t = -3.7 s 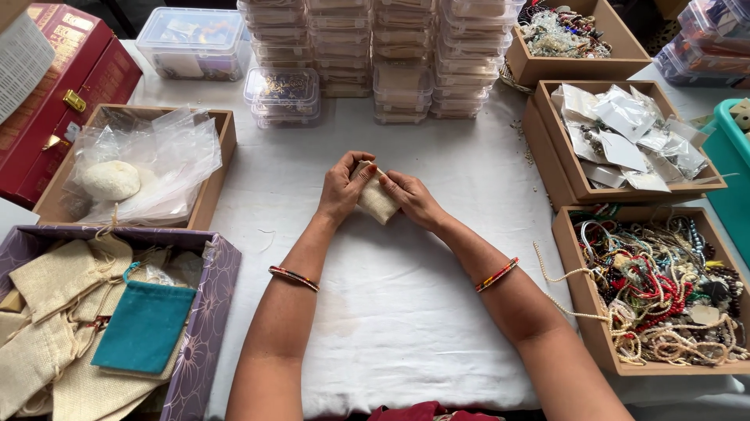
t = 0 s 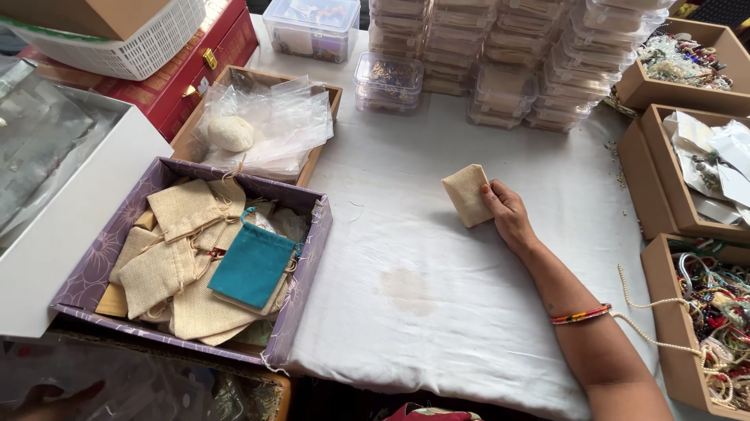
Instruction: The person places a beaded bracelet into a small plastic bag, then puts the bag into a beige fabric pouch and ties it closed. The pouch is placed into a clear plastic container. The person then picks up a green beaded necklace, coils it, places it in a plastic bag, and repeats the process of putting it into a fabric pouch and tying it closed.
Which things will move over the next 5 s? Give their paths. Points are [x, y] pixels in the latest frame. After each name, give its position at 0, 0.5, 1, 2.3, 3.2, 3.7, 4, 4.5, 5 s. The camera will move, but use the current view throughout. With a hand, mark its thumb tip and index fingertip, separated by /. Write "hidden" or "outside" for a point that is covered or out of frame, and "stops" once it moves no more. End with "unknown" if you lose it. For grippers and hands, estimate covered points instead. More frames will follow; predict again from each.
right hand: [485, 184]/[478, 196] [486, 182]/[480, 194] [489, 182]/[477, 189] [478, 178]/[472, 177] [481, 189]/[520, 143] [494, 187]/[489, 198] [478, 230]/[483, 205] [478, 228]/[484, 206] [469, 224]/[477, 195]

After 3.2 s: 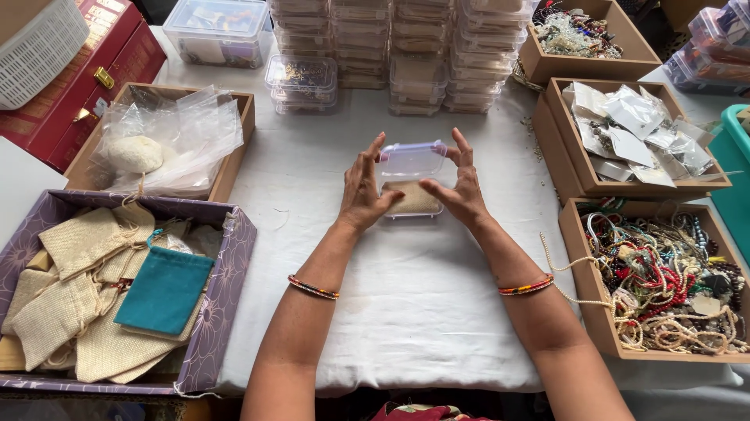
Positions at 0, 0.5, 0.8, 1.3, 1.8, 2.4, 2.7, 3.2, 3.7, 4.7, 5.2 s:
clear plastic container with hinged lid: [412, 189] [411, 199] [410, 199] [411, 195] [406, 192] [421, 71] [417, 56] stops
left hand: [407, 199]/[387, 149] [401, 244]/[397, 201] [399, 235]/[396, 201] [397, 225]/[400, 197] [401, 223]/[402, 179] [365, 144]/[371, 158] [383, 148]/[382, 170] [384, 155]/[377, 169] [356, 147]/[361, 165] [361, 149]/[362, 167] [367, 152]/[366, 170]
right hand: [420, 182]/[450, 133] [432, 179]/[431, 189] [424, 222]/[425, 197] [424, 220]/[426, 198] [414, 217]/[418, 188] [425, 86]/[425, 73] [424, 69]/[421, 59] [464, 132]/[463, 114] [665, 219]/[658, 195] [666, 241]/[670, 238] unknown

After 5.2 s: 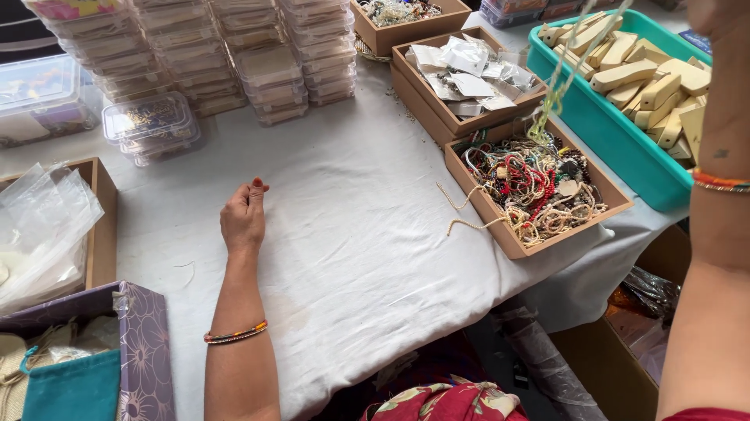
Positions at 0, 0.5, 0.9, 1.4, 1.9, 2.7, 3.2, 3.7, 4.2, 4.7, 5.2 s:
green beaded necklace: hidden [369, 178] [336, 234] [325, 233] [275, 215] [313, 183] [288, 173] [311, 188] [306, 183] [292, 190] [321, 180]
pale gray beaded strand: hidden [385, 79] [350, 178] [350, 169] [353, 165] hidden hidden hidden hidden hidden hidden
left hand: [258, 179]/[267, 196] [257, 178]/[268, 196] [286, 188]/[279, 193] [308, 213]/[298, 213] [242, 186]/[242, 196] [324, 181]/[331, 171] [232, 169]/[228, 162] [282, 191]/[270, 181] [270, 198]/[273, 198] [234, 195]/[235, 181] [297, 201]/[284, 204]

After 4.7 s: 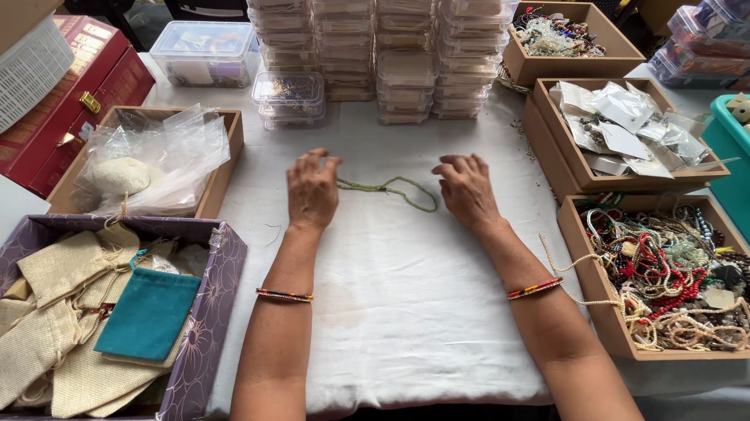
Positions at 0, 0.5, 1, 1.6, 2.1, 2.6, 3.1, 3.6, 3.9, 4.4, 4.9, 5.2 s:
green beaded necklace: [384, 189] [415, 188] [401, 192] [411, 190] [397, 190] [408, 190] [392, 188] [395, 189] [396, 189] [405, 186] [405, 191] [398, 194]
left hand: [332, 178]/[338, 166] [387, 201]/[373, 201] [369, 187]/[361, 167] [396, 213]/[376, 173] [390, 207]/[367, 172] [379, 200]/[381, 186] [335, 186]/[342, 182] [367, 200]/[364, 197] [337, 185]/[348, 176] [356, 193]/[360, 198] [375, 202]/[369, 204] [372, 202]/[365, 191]
right hand: [440, 183]/[438, 177] [448, 180]/[458, 178] [436, 181]/[450, 171] [446, 185]/[462, 155] [421, 198]/[428, 168] [415, 199]/[410, 181] [436, 187]/[439, 189] [425, 189]/[431, 190] [440, 186]/[449, 184] [445, 184]/[458, 187] [418, 202]/[430, 170] [421, 193]/[434, 157]

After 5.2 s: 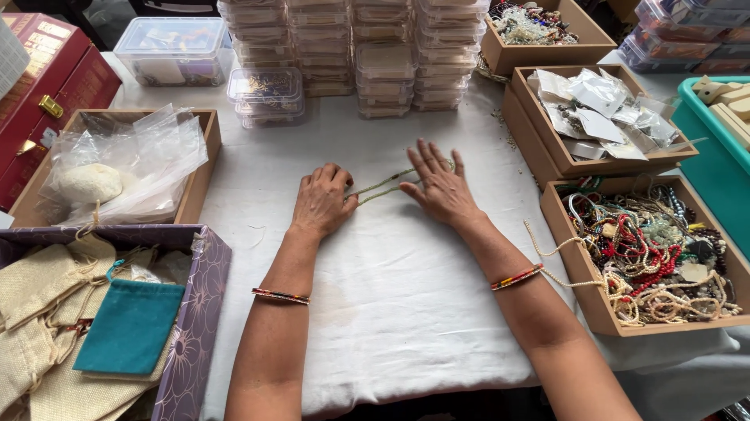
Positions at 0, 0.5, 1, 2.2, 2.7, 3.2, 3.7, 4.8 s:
green beaded necklace: [381, 187] [376, 189] [344, 175] [363, 183] [361, 175] [378, 185] [365, 173] [372, 181]
left hand: [355, 196]/[348, 185] [367, 175]/[367, 180] [327, 146]/[327, 125] [357, 165]/[356, 149] [355, 164]/[360, 143] [378, 176]/[380, 181] [372, 180]/[367, 167] [378, 187]/[376, 186]
right hand: [404, 185]/[415, 148] [380, 182]/[384, 182] [362, 206]/[370, 205] [367, 188]/[372, 189] [375, 182]/[381, 185] [391, 161]/[392, 167] [369, 189]/[369, 184] [382, 183]/[383, 179]

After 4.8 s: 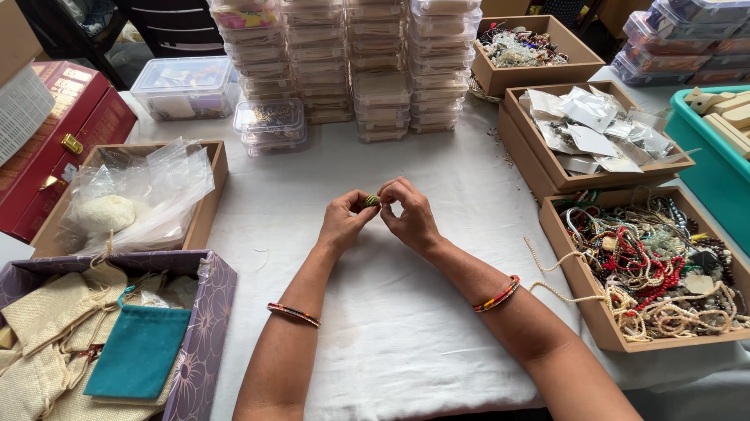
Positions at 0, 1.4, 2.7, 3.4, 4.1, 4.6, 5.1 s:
left hand: [378, 207]/[376, 206] [375, 202]/[374, 202] [374, 197]/[371, 177] [366, 197]/[368, 191] [305, 161]/[286, 148] [244, 181]/[188, 173] [260, 169]/[202, 159]
right hand: [381, 203]/[382, 199] [378, 205]/[378, 195] [382, 195]/[381, 186] [372, 197]/[366, 185] [364, 203]/[358, 195] [363, 206]/[356, 199] [362, 208]/[355, 201]

